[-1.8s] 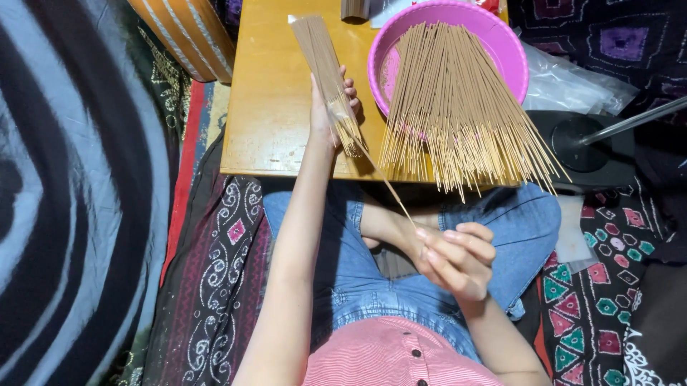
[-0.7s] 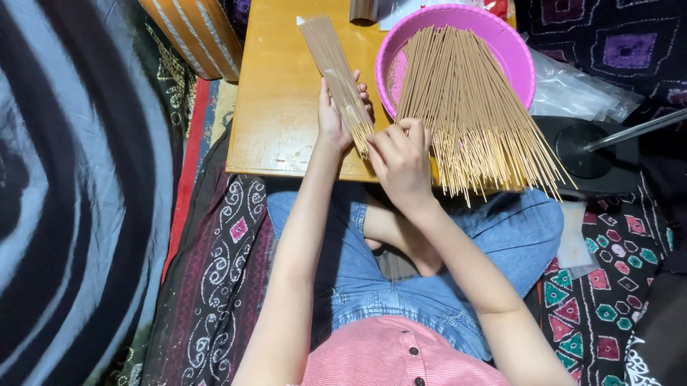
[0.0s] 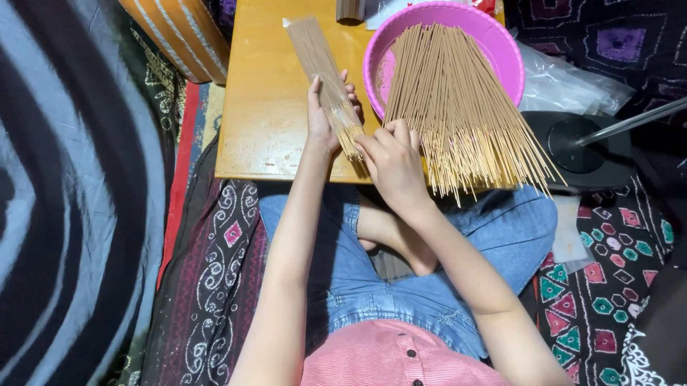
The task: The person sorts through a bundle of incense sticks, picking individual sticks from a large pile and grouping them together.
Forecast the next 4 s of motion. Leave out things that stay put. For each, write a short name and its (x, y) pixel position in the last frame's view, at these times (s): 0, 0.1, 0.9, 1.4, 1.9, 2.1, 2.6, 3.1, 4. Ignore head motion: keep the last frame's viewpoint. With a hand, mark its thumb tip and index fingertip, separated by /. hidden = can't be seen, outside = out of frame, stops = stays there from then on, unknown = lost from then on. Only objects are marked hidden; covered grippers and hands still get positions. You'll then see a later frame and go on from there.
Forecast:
single incense stick: hidden hidden hidden hidden hidden hidden (538, 145) (506, 209) (406, 207)
right hand: (359, 149)/(357, 138) (358, 144)/(357, 131) (483, 162)/(495, 162) (486, 163)/(497, 166) (501, 159)/(508, 161) (507, 161)/(512, 162) (562, 179)/(566, 182) (623, 281)/(639, 278) (430, 256)/(437, 254)

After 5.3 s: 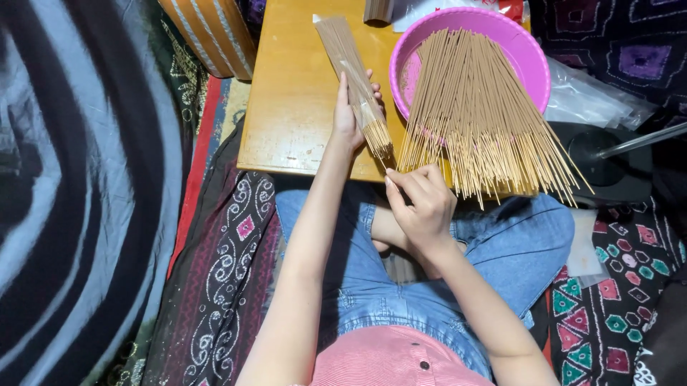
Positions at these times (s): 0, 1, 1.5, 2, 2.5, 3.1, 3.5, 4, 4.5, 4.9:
single incense stick: hidden hidden hidden hidden hidden (524, 219) (443, 224) (395, 210) (386, 165) hidden
right hand: (392, 181)/(390, 173) (384, 163)/(386, 155) (386, 157)/(393, 156) (522, 174)/(528, 170) (543, 177)/(547, 176) (617, 297)/(636, 287) (481, 285)/(507, 284) (404, 257)/(411, 260) (395, 200)/(398, 195) (381, 170)/(380, 163)

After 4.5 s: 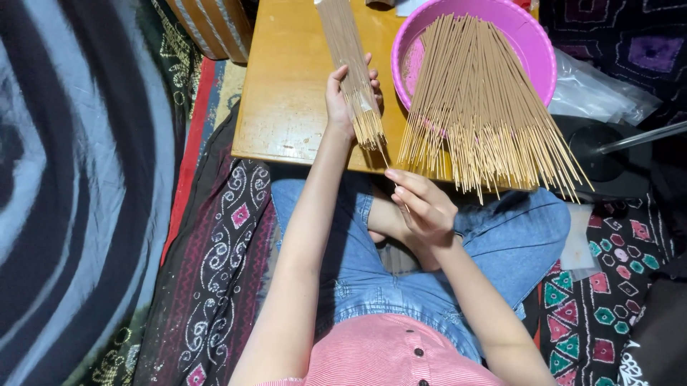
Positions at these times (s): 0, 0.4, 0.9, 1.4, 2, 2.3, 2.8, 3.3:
right hand: (391, 193)/(395, 189) (378, 162)/(377, 154) (379, 166)/(377, 149) (378, 142)/(384, 142) (503, 155)/(509, 152) (503, 160)/(512, 167) (518, 167)/(520, 170) (611, 218)/(629, 229)

